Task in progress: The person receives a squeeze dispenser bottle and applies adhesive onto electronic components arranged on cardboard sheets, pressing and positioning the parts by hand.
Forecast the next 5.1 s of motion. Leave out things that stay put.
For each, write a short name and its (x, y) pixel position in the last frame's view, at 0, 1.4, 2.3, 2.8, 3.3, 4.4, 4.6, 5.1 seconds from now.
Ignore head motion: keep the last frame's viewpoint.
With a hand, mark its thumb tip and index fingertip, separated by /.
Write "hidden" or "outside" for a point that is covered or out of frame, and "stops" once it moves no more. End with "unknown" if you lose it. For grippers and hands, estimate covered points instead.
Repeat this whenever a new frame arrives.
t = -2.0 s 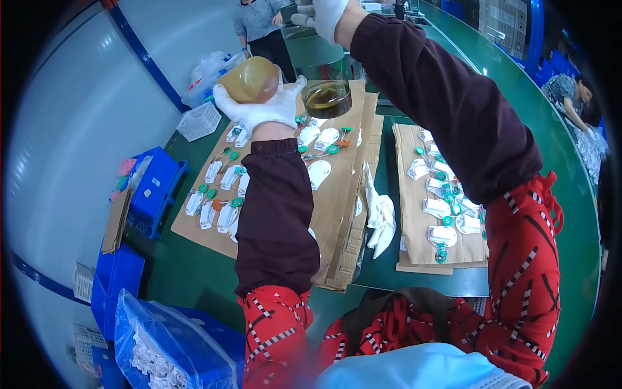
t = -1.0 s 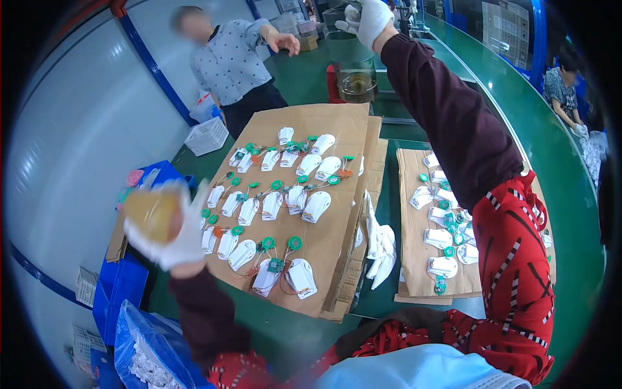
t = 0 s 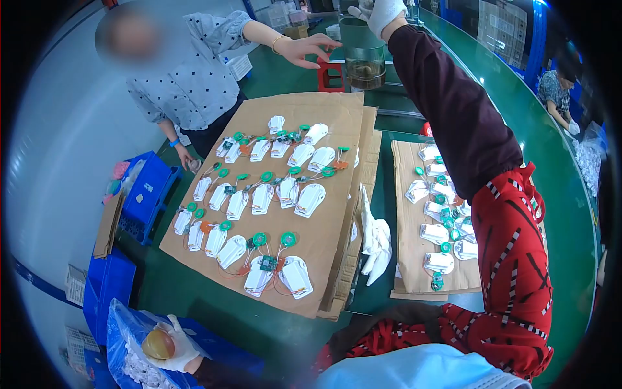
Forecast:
amber glue squeeze bottle with green nozzle: (158, 344) (160, 348) (341, 330) (530, 282) (551, 272) (547, 213) (546, 218) (537, 212)
clear drinking bottle with tea: (363, 53) (357, 65) (525, 163) stops
left hand: (146, 352)/(149, 334) (147, 360)/(146, 333) (314, 360)/(339, 298) (535, 281)/(530, 267) (515, 305)/(511, 300) (484, 202)/(478, 201) (486, 205)/(478, 199) (479, 203)/(475, 199)
right hand: outside outside (388, 335)/(395, 292) (512, 306)/(540, 267) (548, 283)/(554, 266) (546, 218)/(549, 206) (546, 222)/(546, 212) (536, 215)/(536, 204)

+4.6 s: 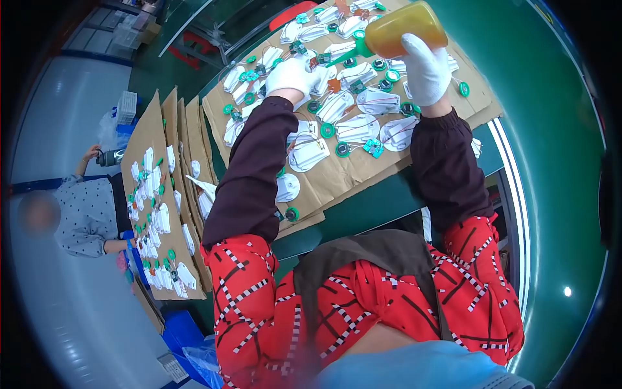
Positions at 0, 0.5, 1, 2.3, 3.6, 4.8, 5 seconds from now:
amber glue squeeze bottle with green nozzle: (402, 31) (373, 36) (348, 31) hidden (330, 48) stops
left hand: (316, 76)/(306, 75) (306, 80)/(300, 79) (302, 87)/(298, 85) unknown
right hand: (403, 39)/(399, 23) (366, 43)/(368, 25) (334, 42)/(335, 21) unknown

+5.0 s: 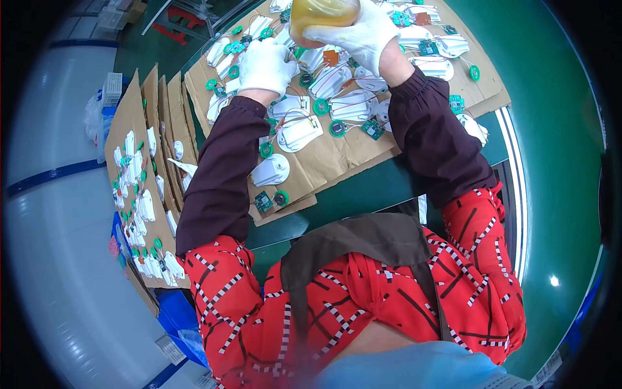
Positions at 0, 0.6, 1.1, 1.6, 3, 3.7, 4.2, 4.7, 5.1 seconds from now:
amber glue squeeze bottle with green nozzle: (323, 17) (333, 11) (332, 10) (331, 8) (323, 21) (327, 22) (460, 12) (457, 28) (395, 42)
white plastic part with wired circuit board and speaker: (270, 170) (270, 170) (270, 170) hidden (279, 181) (261, 165) stops
left hand: (295, 64)/(285, 61) (294, 63)/(285, 60) (289, 63)/(279, 46) (298, 101)/(284, 74) (272, 196)/(269, 178) (235, 179)/(226, 157) (324, 93)/(319, 81) (330, 78)/(326, 72) (301, 70)/(306, 62)
right hand: (302, 35)/outside (319, 21)/outside outside (318, 16)/outside (310, 24)/outside (319, 13)/outside (491, 19)/outside (494, 49)/(479, 16) (390, 43)/(388, 20)

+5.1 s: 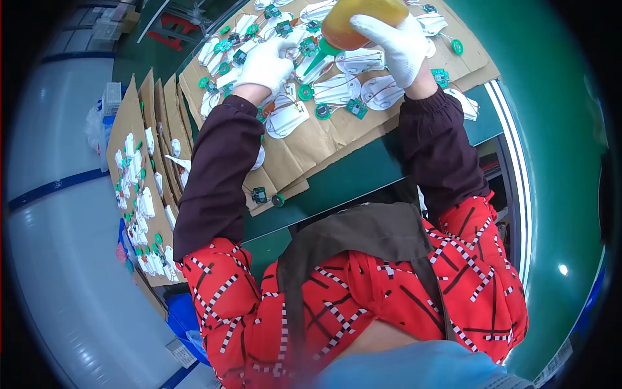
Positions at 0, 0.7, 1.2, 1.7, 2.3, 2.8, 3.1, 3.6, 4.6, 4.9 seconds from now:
amber glue squeeze bottle with green nozzle: (362, 18) (340, 30) (335, 33) (340, 34) (344, 33) (336, 34) (331, 35) (338, 34) (347, 30) (359, 22)
left hand: (284, 60)/(289, 53) (288, 68)/(289, 60) (282, 78)/(279, 73) (282, 76)/(277, 73) (281, 73)/(276, 72) (282, 72)/(277, 72) stops
right hand: (355, 18)/outside (325, 38)/(334, 7) (318, 48)/(329, 12) (322, 52)/(332, 12) (326, 46)/(334, 12) (319, 51)/(331, 15) (314, 52)/(327, 11) (324, 60)/(332, 13) (329, 41)/(337, 9) (348, 26)/(351, 6)

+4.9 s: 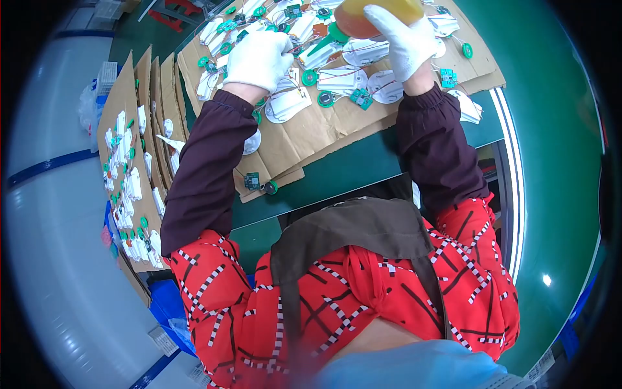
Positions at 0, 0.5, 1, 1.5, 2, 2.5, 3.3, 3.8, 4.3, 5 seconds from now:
amber glue squeeze bottle with green nozzle: (376, 13) (362, 16) (391, 10) (505, 54) (351, 18) (346, 17) (344, 65) (354, 46) outside hidden
left hand: (289, 52)/(283, 50) (291, 52)/(285, 50) (267, 58)/(244, 23) (335, 116)/(334, 101) (352, 133)/(354, 121) (344, 139)/(346, 134) (343, 146)/(343, 138) (344, 147)/(343, 141) (344, 146)/(344, 141) (342, 90)/(345, 73)
right hand: (365, 14)/outside (345, 22)/outside (387, 4)/outside (533, 76)/(509, 38) (332, 34)/outside (327, 40)/outside (332, 85)/(334, 26) (345, 74)/(352, 20) outside outside

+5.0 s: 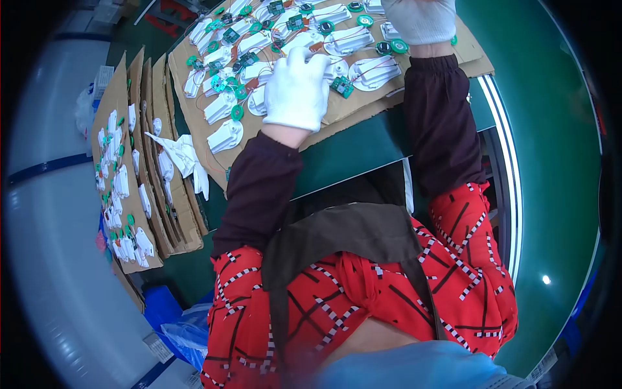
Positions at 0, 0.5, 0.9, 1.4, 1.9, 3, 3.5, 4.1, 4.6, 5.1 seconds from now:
amber glue squeeze bottle with green nozzle: hidden hidden (430, 51) (374, 48) (361, 52) (371, 45) (362, 42) (483, 45) (517, 79) (526, 108)
left hand: (322, 78)/(324, 62) (309, 58)/(304, 52) (297, 59)/(297, 54) (290, 60)/(291, 56) (296, 64)/(292, 58) (293, 65)/(288, 62) (291, 65)/(288, 58) (292, 64)/(289, 51) (310, 61)/(309, 48) (375, 80)/(364, 75)
right hand: outside outside (441, 74)/(457, 37) (349, 63)/(383, 24) (332, 76)/(367, 27) (349, 61)/(379, 22) (339, 60)/(365, 19) (502, 60)/(488, 27) (535, 103)/(519, 64) (538, 129)/(535, 96)

